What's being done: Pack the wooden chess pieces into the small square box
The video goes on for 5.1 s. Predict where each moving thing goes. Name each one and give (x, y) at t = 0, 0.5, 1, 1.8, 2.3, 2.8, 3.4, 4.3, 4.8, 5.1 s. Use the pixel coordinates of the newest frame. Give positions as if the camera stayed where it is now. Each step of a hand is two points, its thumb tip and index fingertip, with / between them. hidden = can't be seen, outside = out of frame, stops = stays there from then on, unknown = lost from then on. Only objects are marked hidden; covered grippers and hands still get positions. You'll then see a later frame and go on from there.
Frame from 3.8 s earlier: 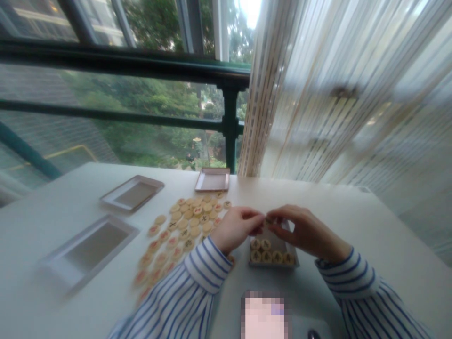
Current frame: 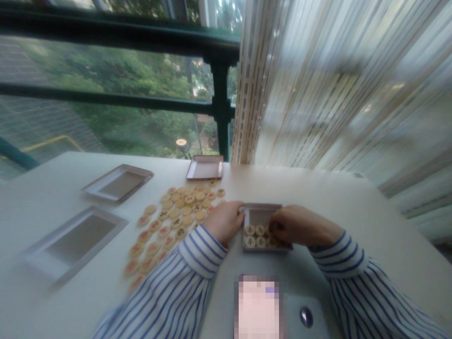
right hand: (279, 233)/(277, 237) (280, 233)/(278, 238) (280, 232)/(278, 236) (269, 230)/(267, 234) (268, 232)/(266, 236) (268, 231)/(266, 236) (274, 229)/(270, 230) (281, 239)/(282, 242) (274, 241)/(279, 243) (273, 243)/(276, 242)

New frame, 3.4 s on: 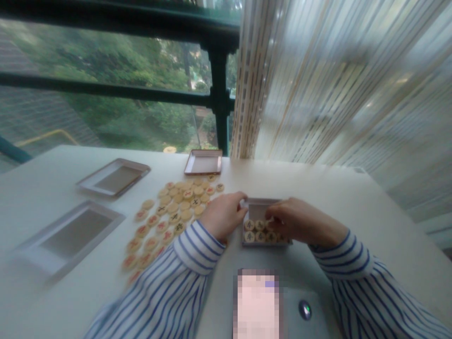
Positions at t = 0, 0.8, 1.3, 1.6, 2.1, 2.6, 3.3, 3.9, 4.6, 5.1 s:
left hand: (248, 209)/(248, 201) (261, 227)/(263, 206) (264, 231)/(266, 207) (266, 233)/(266, 208) (267, 232)/(267, 210) (268, 233)/(267, 210) (260, 218)/(263, 208) (259, 218)/(260, 217) stops
right hand: (274, 224)/(269, 225) (280, 234)/(281, 237) (273, 236)/(278, 238) (272, 238)/(276, 237) (273, 237)/(276, 237) (273, 238)/(277, 238) (280, 226)/(277, 227) stops

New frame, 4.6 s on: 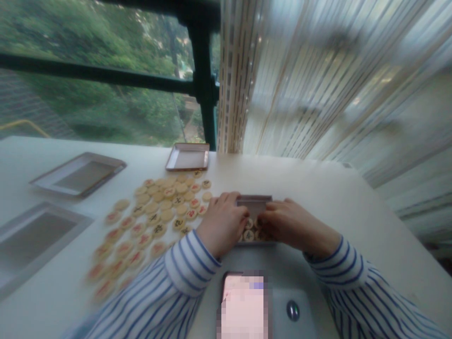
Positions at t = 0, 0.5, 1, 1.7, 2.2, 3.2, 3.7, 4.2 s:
left hand: (246, 219)/(249, 218) (246, 218)/(248, 216) (247, 218)/(248, 217) (246, 217)/(247, 217) (245, 216)/(247, 215) (229, 189)/(229, 190) (179, 210)/(180, 204) (154, 229)/(158, 222)
right hand: (264, 228)/(267, 229) (266, 226)/(266, 226) (267, 226)/(267, 228) (276, 228)/(274, 232) (277, 231)/(276, 237) (279, 209)/(278, 213) (274, 212)/(275, 216) (270, 212)/(265, 213)

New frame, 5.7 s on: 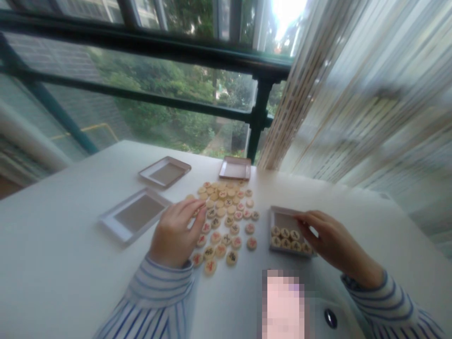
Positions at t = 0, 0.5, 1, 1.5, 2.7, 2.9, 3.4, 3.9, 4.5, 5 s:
left hand: (204, 213)/(205, 203) (200, 212)/(201, 204) (200, 215)/(201, 208) (195, 217)/(194, 208) (185, 214)/(187, 204) (191, 215)/(192, 206) (208, 219)/(210, 210) (211, 217)/(211, 209) stops
right hand: (301, 227)/(294, 221) (295, 231)/(287, 224) (279, 237)/(271, 231) (269, 237)/(266, 235) (265, 239)/(262, 238) (259, 235)/(257, 235) (239, 227)/(239, 227) (233, 221)/(233, 221) (231, 218)/(230, 220) (229, 218)/(228, 220)

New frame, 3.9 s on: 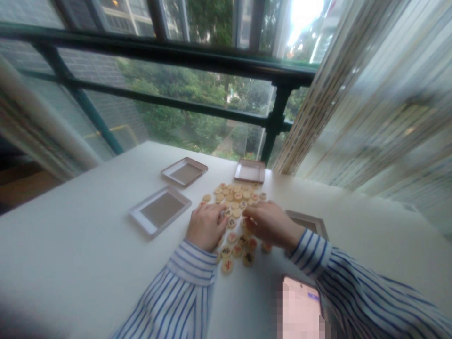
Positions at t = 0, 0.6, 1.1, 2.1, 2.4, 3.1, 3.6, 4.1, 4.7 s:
round wooden chess piece with black character: (227, 214) (227, 214) (227, 212) (232, 206) (236, 207) (262, 217) (286, 226) (307, 230) (312, 235)
left hand: (228, 217)/(228, 209) (228, 215)/(229, 210) (229, 214)/(230, 211) (234, 211)/(232, 199) (237, 213)/(235, 199) (261, 223)/(261, 209) (285, 232)/(287, 216) (304, 236)/(308, 220) (308, 241)/(309, 228)
right hand: (250, 221)/(249, 222) (248, 219)/(246, 221) (246, 219)/(244, 221) (257, 220)/(254, 222) (265, 221)/(261, 223) (292, 223)/(285, 220) (309, 232)/(302, 228) (324, 236)/(315, 231) (324, 237)/(315, 234)

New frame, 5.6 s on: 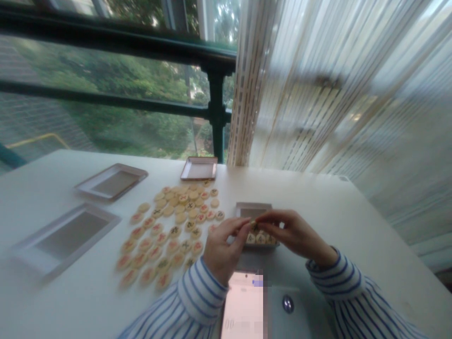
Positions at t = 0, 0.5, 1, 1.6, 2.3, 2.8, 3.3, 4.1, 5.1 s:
round wooden chess piece with black character: (253, 224) (252, 226) (253, 225) (267, 217) (270, 228) stops
left hand: (249, 228)/(252, 222) (249, 227)/(251, 223) (249, 227)/(251, 223) (240, 221)/(237, 216) (237, 220)/(232, 212) (237, 222)/(232, 213) (237, 222)/(234, 214) stops
right hand: (260, 227)/(253, 225) (257, 235)/(251, 224) (255, 235)/(251, 225) (271, 226)/(265, 219) (272, 230)/(268, 226) (271, 230)/(269, 227) stops

